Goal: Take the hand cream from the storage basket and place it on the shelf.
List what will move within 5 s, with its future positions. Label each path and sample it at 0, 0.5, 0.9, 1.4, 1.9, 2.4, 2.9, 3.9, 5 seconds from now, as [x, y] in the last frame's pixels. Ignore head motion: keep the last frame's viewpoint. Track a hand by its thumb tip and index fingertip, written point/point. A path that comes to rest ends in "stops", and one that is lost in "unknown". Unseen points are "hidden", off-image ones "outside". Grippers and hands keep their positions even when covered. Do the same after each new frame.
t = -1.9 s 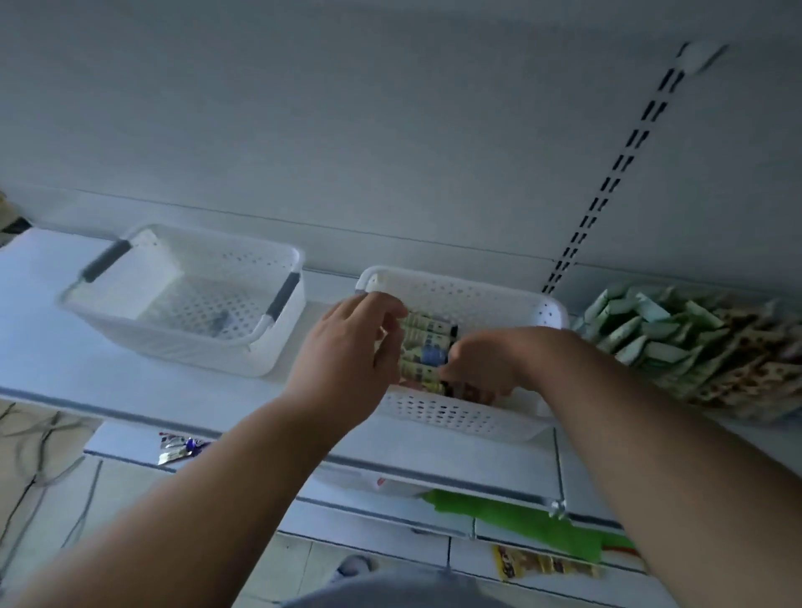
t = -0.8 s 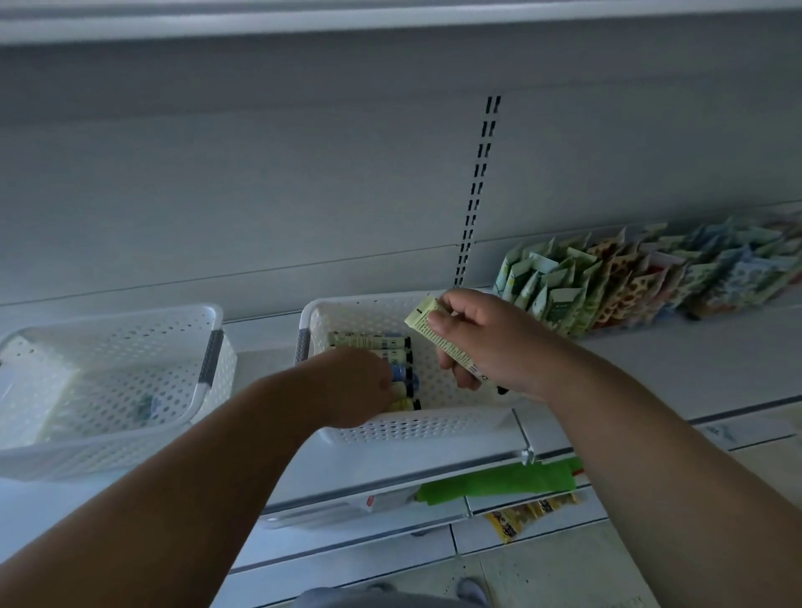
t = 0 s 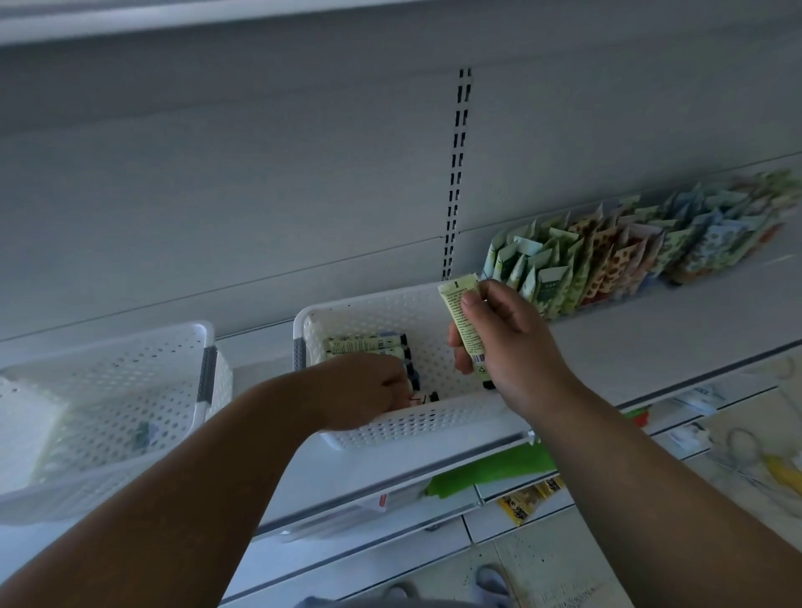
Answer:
light green hand cream tube: [469, 326] [583, 304] outside outside outside outside [798, 211] hidden hidden
pink hand cream tube: [419, 399] [491, 325] outside outside [795, 213] [785, 232] stops
yellow pineapple hand cream tube: [390, 390] [390, 390] [390, 390] [390, 390] [390, 390] [390, 390] [390, 390] [390, 390] [373, 401]
left hand: [408, 387]/[404, 401] [473, 348]/[491, 330] outside outside outside/[801, 210] outside outside/[781, 266] [648, 380]/[633, 367] [324, 363]/[341, 347]
right hand: [466, 295]/[458, 319] [588, 270]/[564, 285] outside outside outside outside outside/[796, 192] [674, 317]/[661, 286] [357, 388]/[405, 403]

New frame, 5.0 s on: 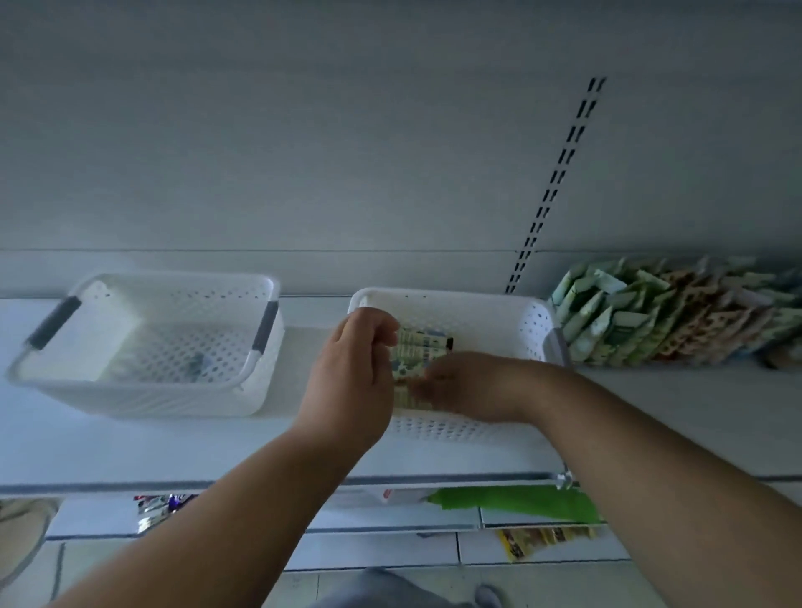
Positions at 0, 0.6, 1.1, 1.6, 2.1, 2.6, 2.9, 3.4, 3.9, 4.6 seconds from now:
yellow pineapple hand cream tube: [411, 396] [517, 323] [575, 322] outside outside outside outside outside outside hidden
yellow pineapple hand cream tube: hidden [436, 399] [493, 337] outside outside outside outside outside outside hidden
left hand: [375, 346]/[396, 335] [438, 381]/[437, 375] [499, 355]/[500, 320] outside outside outside outside outside outside outside
right hand: [400, 379]/[441, 408] [499, 334]/[514, 322] [538, 336]/[577, 320] outside outside outside outside outside outside outside

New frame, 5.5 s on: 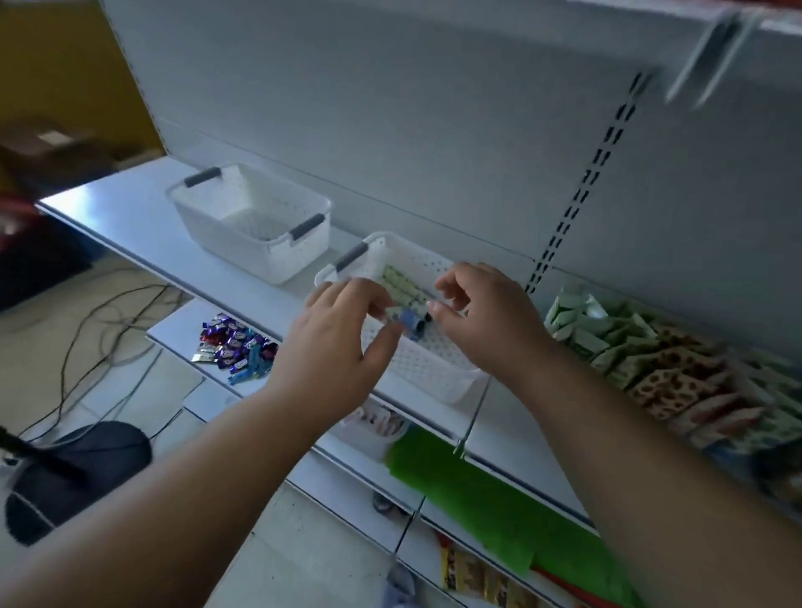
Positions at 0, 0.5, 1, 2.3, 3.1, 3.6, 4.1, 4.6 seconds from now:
green and blue hand cream tube: [406, 318] [374, 303] [434, 253] outside outside outside outside outside
green and blue hand cream tube: [403, 298] [403, 298] [428, 318] outside outside outside outside outside
left hand: [397, 323]/[387, 308] [351, 256]/[351, 243] [408, 285]/[417, 280] outside outside outside outside outside
right hand: [430, 300]/[437, 287] [410, 313]/[406, 316] [421, 278]/[444, 276] outside outside outside outside outside

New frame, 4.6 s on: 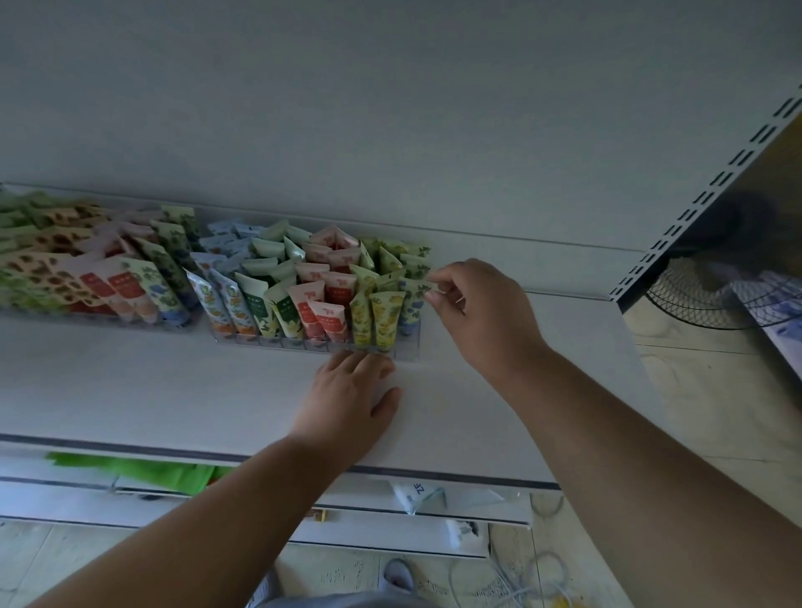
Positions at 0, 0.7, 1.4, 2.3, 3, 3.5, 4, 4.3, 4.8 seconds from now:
green and blue hand cream tube: outside outside outside outside outside [386, 382] [409, 330] [406, 325] hidden
left hand: [394, 389]/[386, 373] outside outside outside outside [317, 449]/[334, 383] [375, 411]/[363, 369] [377, 406]/[365, 365] [150, 359]/[145, 324]
right hand: [431, 290]/[433, 279] outside outside outside outside [390, 352]/[415, 366] [404, 310]/[423, 306] [397, 318]/[419, 289] [131, 295]/[153, 264]

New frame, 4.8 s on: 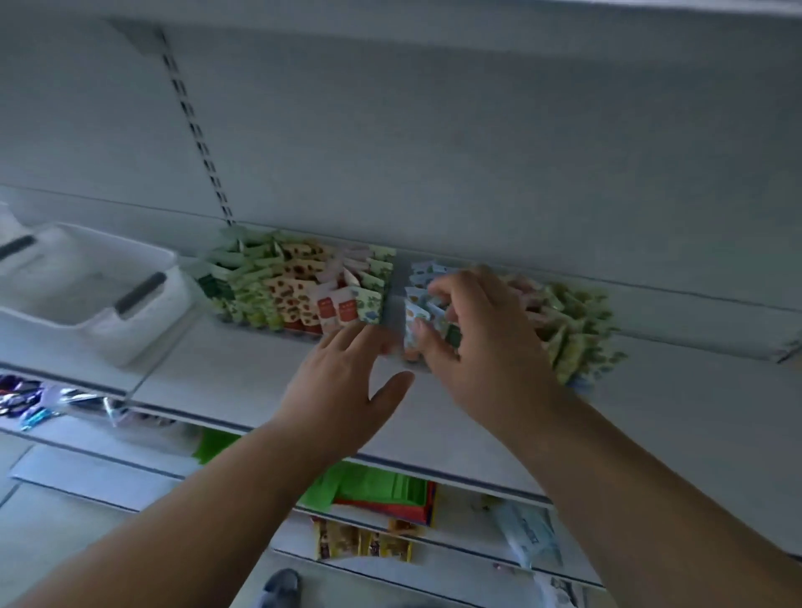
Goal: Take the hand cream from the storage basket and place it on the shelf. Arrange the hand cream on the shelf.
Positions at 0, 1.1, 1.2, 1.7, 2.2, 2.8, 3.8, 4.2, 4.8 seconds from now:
left hand: [409, 373]/[397, 343] [220, 218]/[227, 213] [226, 216]/[233, 217] [224, 213]/[228, 222] [213, 230]/[215, 234] [216, 230]/[225, 232] [193, 247]/[187, 246] [190, 256]/[198, 260] [195, 240]/[199, 243]
right hand: [423, 319]/[437, 296] [244, 229]/[252, 226] [247, 225]/[253, 223] [237, 223]/[244, 224] [241, 244]/[238, 240] [244, 238]/[243, 238] [209, 254]/[214, 253] [220, 265]/[222, 263] [245, 225]/[250, 227]

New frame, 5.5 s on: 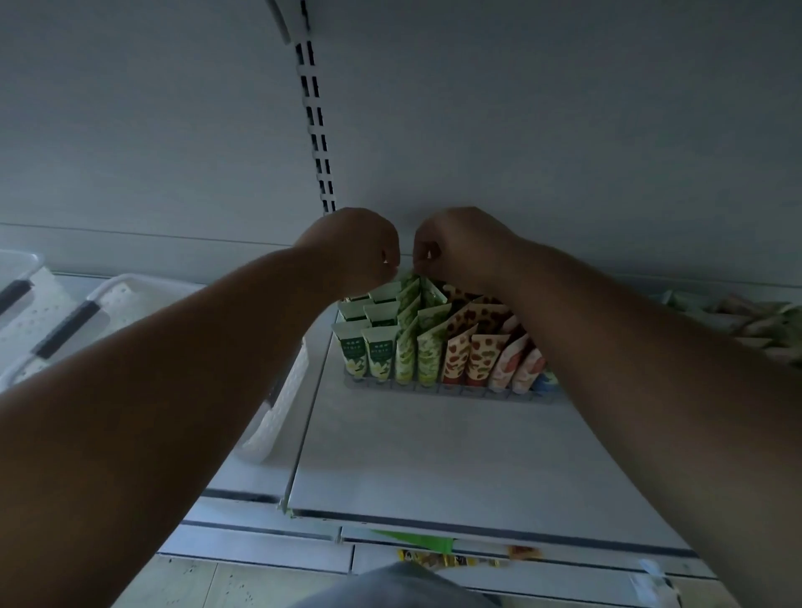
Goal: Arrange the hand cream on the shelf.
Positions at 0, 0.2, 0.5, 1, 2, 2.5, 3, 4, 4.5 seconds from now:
left hand: [394, 263]/[398, 266] [399, 260]/[393, 268] [405, 257]/[406, 255] [415, 258]/[415, 260] [406, 280]/[412, 283] [407, 276]/[405, 278] [400, 273]/[398, 280] [407, 303]/[413, 302] [414, 339]/[411, 324]
right hand: [413, 265]/[415, 263] [413, 263]/[417, 253] [415, 257]/[422, 254] [443, 267]/[441, 274] [442, 293]/[437, 293] [438, 285]/[432, 285] [440, 285]/[438, 288] [442, 306]/[438, 304] [441, 333]/[437, 331]

